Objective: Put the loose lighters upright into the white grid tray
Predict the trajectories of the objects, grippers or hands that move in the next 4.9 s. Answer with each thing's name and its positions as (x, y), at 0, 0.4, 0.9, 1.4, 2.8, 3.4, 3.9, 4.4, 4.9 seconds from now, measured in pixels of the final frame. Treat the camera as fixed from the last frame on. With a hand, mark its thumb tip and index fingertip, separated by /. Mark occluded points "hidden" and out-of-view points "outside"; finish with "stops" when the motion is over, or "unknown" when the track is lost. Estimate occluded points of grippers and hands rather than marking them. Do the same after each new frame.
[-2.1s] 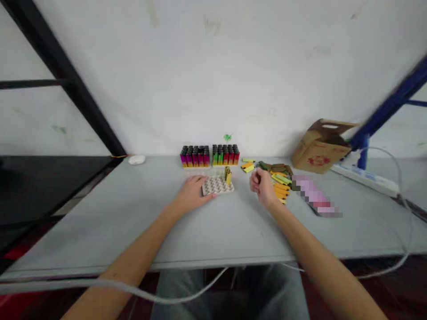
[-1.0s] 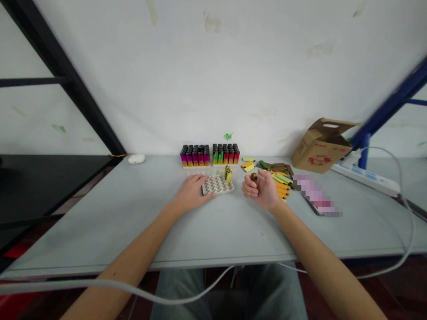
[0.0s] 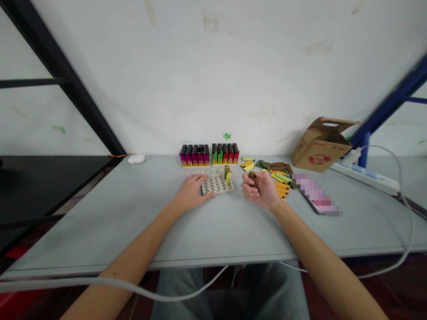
right hand: (253, 174)/(254, 183) (252, 176)/(252, 183) (248, 180)/(244, 184) (250, 171)/(238, 175) (252, 171)/(251, 181) (250, 169)/(249, 179) (249, 171)/(249, 180) (247, 175)/(247, 181) (253, 170)/(252, 179)

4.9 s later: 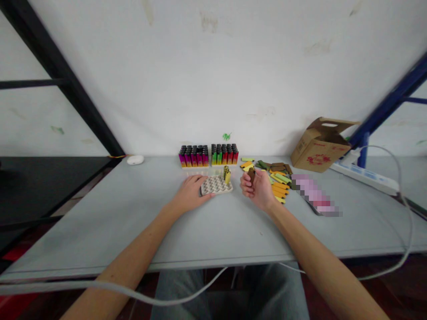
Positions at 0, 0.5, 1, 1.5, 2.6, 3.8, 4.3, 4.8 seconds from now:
brown lighter: (252, 175) (253, 175) (251, 181) (246, 176) (230, 182) stops
light green lighter: hidden hidden hidden hidden (266, 177) hidden (256, 178) (242, 175)
right hand: (252, 170)/(251, 179) (253, 169)/(253, 181) (255, 169)/(251, 186) (248, 169)/(243, 169) (235, 184)/(232, 176) (253, 178)/(257, 170) (257, 181)/(253, 181) (239, 176)/(238, 169)

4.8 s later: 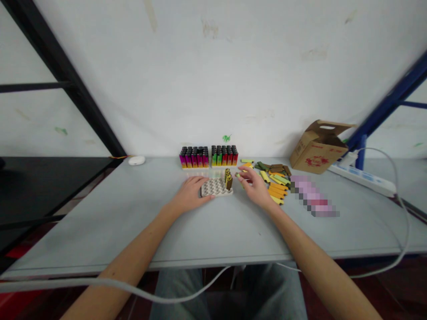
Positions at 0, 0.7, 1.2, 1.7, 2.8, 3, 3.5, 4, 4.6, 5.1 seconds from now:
light green lighter: (241, 176) (253, 177) (247, 178) (246, 181) (246, 182) (248, 180) stops
right hand: (239, 177)/(237, 170) (250, 174)/(248, 174) (245, 170)/(245, 171) (243, 178)/(244, 178) (246, 173)/(235, 179) (250, 171)/(246, 183) (248, 170)/(246, 181) (248, 172)/(245, 180) stops

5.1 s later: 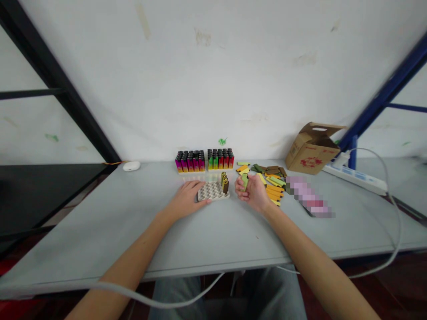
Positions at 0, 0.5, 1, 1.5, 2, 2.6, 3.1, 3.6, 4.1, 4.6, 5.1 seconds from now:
light green lighter: (245, 181) (242, 182) (242, 184) (233, 185) (227, 191) stops
light green lighter: hidden hidden hidden hidden (256, 181) (256, 181) (250, 182) (245, 182) (246, 172) (246, 178) (244, 180)
right hand: (245, 177)/(243, 183) (244, 175)/(238, 181) (242, 178)/(233, 179) (231, 187)/(234, 179) (229, 193)/(229, 190) (233, 188)/(232, 180) (247, 186)/(242, 177) (248, 185)/(245, 181) (242, 176)/(242, 170) (243, 176)/(239, 173) (246, 171)/(239, 176)

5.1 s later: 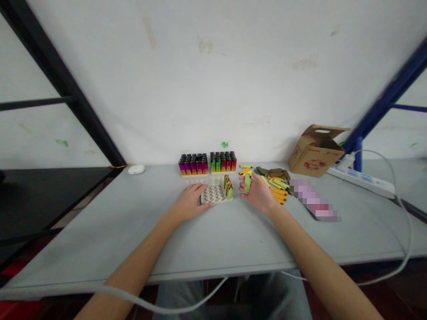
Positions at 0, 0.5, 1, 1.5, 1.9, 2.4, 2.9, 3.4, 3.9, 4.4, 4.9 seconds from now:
white grid tray: (216, 195) (216, 195) (216, 195) (216, 194) (217, 195) (216, 195) (216, 195) (217, 195) (216, 194) (219, 199) (222, 203)
light green lighter: (230, 194) (230, 194) (230, 194) (230, 194) (230, 194) (230, 194) (230, 194) (230, 194) (230, 194) (234, 201) (237, 208)
light green lighter: (248, 183) (248, 184) (247, 183) (248, 182) (249, 183) (249, 181) (249, 181) (251, 180) (248, 183) (250, 182) (242, 175)
left hand: (212, 204)/(209, 186) (212, 204)/(209, 186) (213, 204)/(209, 186) (213, 204)/(209, 186) (213, 203)/(209, 186) (212, 204)/(209, 186) (212, 204)/(209, 186) (212, 204)/(210, 186) (213, 204)/(209, 186) (215, 211)/(214, 191) (217, 217)/(218, 195)
right hand: (249, 173)/(242, 179) (249, 179)/(245, 183) (248, 173)/(243, 181) (249, 179)/(247, 185) (251, 177)/(246, 184) (249, 181)/(248, 186) (250, 177)/(250, 185) (251, 176)/(251, 184) (248, 178)/(246, 184) (250, 172)/(246, 178) (246, 173)/(244, 172)

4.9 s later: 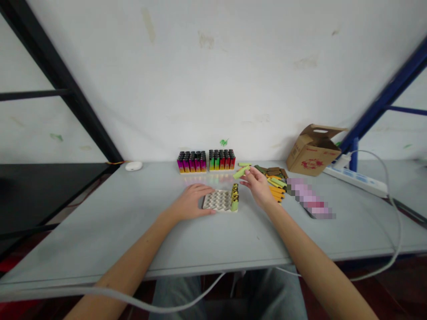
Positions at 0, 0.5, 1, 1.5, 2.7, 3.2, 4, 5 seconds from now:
white grid tray: (220, 201) (220, 201) (220, 201) (220, 202) (214, 191) stops
light green lighter: (234, 205) (227, 190) stops
light green lighter: (240, 173) (229, 187) (230, 186) (228, 188) (218, 180) stops
yellow lighter: hidden (262, 180) (262, 180) (262, 180) hidden (243, 185) (247, 181) (245, 182)
left hand: (215, 214)/(216, 192) (215, 213)/(216, 192) (215, 213)/(216, 192) (215, 213)/(216, 193) (210, 201)/(207, 184) stops
right hand: (244, 171)/(242, 170) (234, 180)/(229, 183) (233, 179)/(229, 182) (231, 180)/(226, 185) (246, 186)/(253, 179) (242, 186)/(243, 187) (243, 179)/(245, 176) (250, 169)/(238, 181)

